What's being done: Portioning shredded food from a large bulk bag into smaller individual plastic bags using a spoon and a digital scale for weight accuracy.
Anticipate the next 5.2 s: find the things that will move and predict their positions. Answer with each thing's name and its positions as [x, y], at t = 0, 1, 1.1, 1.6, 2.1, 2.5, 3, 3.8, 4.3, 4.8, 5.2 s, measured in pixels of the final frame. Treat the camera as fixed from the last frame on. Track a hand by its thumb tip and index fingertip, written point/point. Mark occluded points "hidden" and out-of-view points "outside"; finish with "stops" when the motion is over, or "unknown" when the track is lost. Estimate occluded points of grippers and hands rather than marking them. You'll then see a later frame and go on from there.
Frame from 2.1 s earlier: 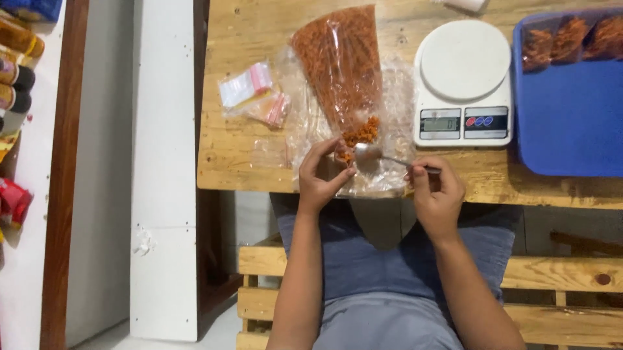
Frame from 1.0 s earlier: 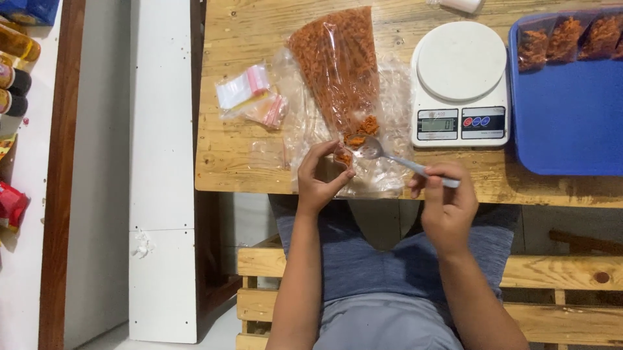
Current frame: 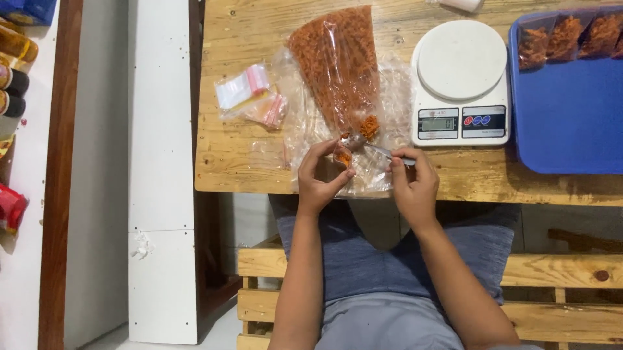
metal spoon: [378, 149] [399, 159] [398, 162] [403, 158] [391, 157] [389, 153] [393, 154] [376, 168] [379, 169] [411, 160] [376, 147]
small clear zip bag: [340, 158] [342, 159] [342, 157] [340, 161] [341, 161] [340, 160] [339, 159] [342, 158] [344, 158] [340, 157] [317, 158]
left hand: [361, 172]/[339, 141] [361, 172]/[340, 142] [361, 171]/[340, 140] [357, 171]/[336, 141] [358, 171]/[337, 141] [358, 171]/[337, 141] [358, 172]/[337, 141] [360, 171]/[339, 139] [362, 169]/[341, 139] [355, 167]/[334, 137] [299, 151]/[313, 129]
right hand: [398, 158]/[394, 156] [436, 166]/[429, 167] [426, 171]/[422, 172] [437, 174]/[430, 173] [402, 163]/[404, 164] [401, 162]/[402, 160] [412, 162]/[413, 160] [399, 188]/[399, 186] [402, 187]/[399, 189] [430, 177]/[435, 179] [389, 166]/[390, 155]

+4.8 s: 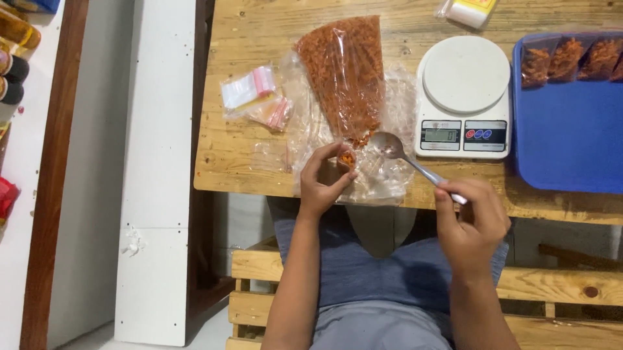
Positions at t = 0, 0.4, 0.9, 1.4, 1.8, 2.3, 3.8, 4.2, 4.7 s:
metal spoon: [417, 166] [380, 152] [377, 147] stops
small clear zip bag: [344, 160] [322, 161] [362, 155] [360, 158] [363, 167] [371, 159] [365, 163] [370, 163] [380, 165]
left hand: [358, 172]/[339, 140] [304, 153]/[319, 131] [372, 168]/[366, 134] [375, 166]/[357, 131] [378, 172]/[361, 135] [362, 155]/[372, 145] [373, 168]/[362, 143] [361, 162]/[353, 151] [372, 160]/[363, 153]
right hand: [434, 185]/[439, 186] [392, 172]/[393, 161] [365, 168]/[369, 154] [371, 170]/[371, 147] [372, 165]/[371, 153] [378, 155]/[379, 148] [374, 162]/[375, 155] [379, 158]/[377, 153] [388, 163]/[387, 156]

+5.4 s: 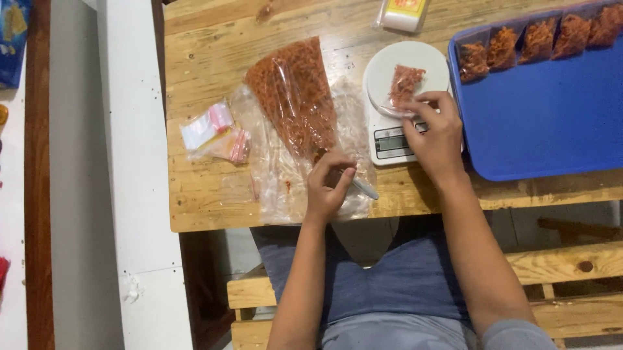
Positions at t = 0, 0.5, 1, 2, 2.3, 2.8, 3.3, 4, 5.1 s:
small clear zip bag: [405, 88] [404, 90] [404, 90] [400, 109] [513, 117] outside outside hidden hidden
left hand: [354, 165]/[353, 160] [356, 167]/[354, 161] [359, 167]/[357, 161] [337, 167]/[349, 160] [479, 133]/[481, 128] outside outside [332, 195]/[335, 189] [248, 193]/[237, 181]
right hand: [408, 119]/[404, 106] [364, 176]/[360, 169] [361, 180]/[358, 174] [399, 131]/[388, 114] [514, 115]/[509, 99] outside outside [339, 193]/[331, 185] [334, 187]/[328, 182]

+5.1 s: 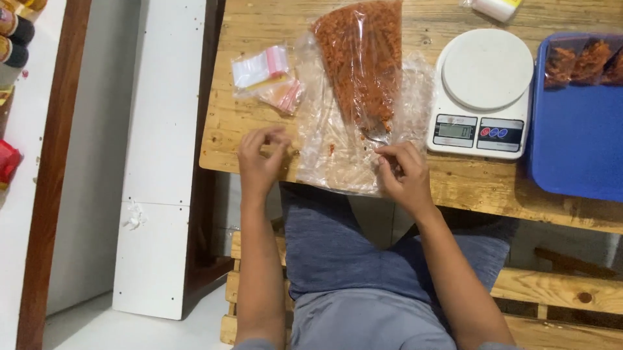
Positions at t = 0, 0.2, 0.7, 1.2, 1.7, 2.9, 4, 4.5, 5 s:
metal spoon: [383, 143] [383, 143] [383, 143] [383, 143] [383, 143] [383, 143] [393, 156] [391, 153] [378, 154]
small clear zip bag: [277, 151] [332, 157] [374, 170] [375, 172] [375, 167] [360, 164] [347, 164] stops
left hand: [290, 145]/[283, 130] [349, 162]/[340, 149] [381, 173]/[377, 165] [378, 169]/[373, 165] [377, 172]/[378, 158] [378, 184]/[371, 148] [375, 182]/[358, 145] stops
right hand: [380, 159]/[375, 153] [384, 158]/[381, 153] [383, 162]/[385, 159] [382, 165]/[381, 162] [382, 165]/[382, 157] [369, 166]/[375, 162] [402, 174]/[409, 162] [407, 158]/[398, 160] [378, 175]/[383, 162]

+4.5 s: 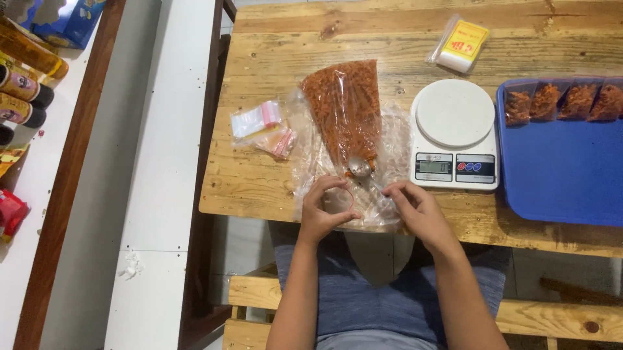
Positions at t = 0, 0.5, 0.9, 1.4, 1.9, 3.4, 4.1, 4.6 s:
metal spoon: [378, 189] [366, 190] [388, 188] [384, 188] [387, 182] [379, 199] [378, 180] [398, 181]
right hand: [391, 193]/[383, 195] [367, 210]/[370, 197] [397, 197]/[400, 197] [391, 194]/[387, 194] [392, 187]/[387, 188] [395, 208]/[383, 206] [392, 186]/[386, 189] [427, 189]/[421, 189]

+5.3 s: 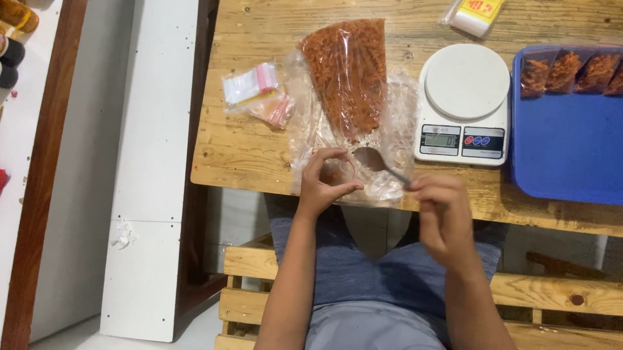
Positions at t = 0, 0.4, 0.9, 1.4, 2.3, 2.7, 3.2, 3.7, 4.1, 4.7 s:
metal spoon: [395, 174] [383, 149] [402, 156] [399, 174] [389, 148] [390, 146] [404, 177] [387, 181] [399, 176] [375, 185]
right hand: [421, 195]/[414, 194] [402, 155]/[395, 156] [436, 166]/[429, 168] [432, 185]/[422, 184] [407, 156]/[400, 158] [416, 158]/[409, 159] [442, 190]/[434, 191] [403, 201]/[394, 197] [421, 196]/[413, 193] [390, 204]/[382, 204]

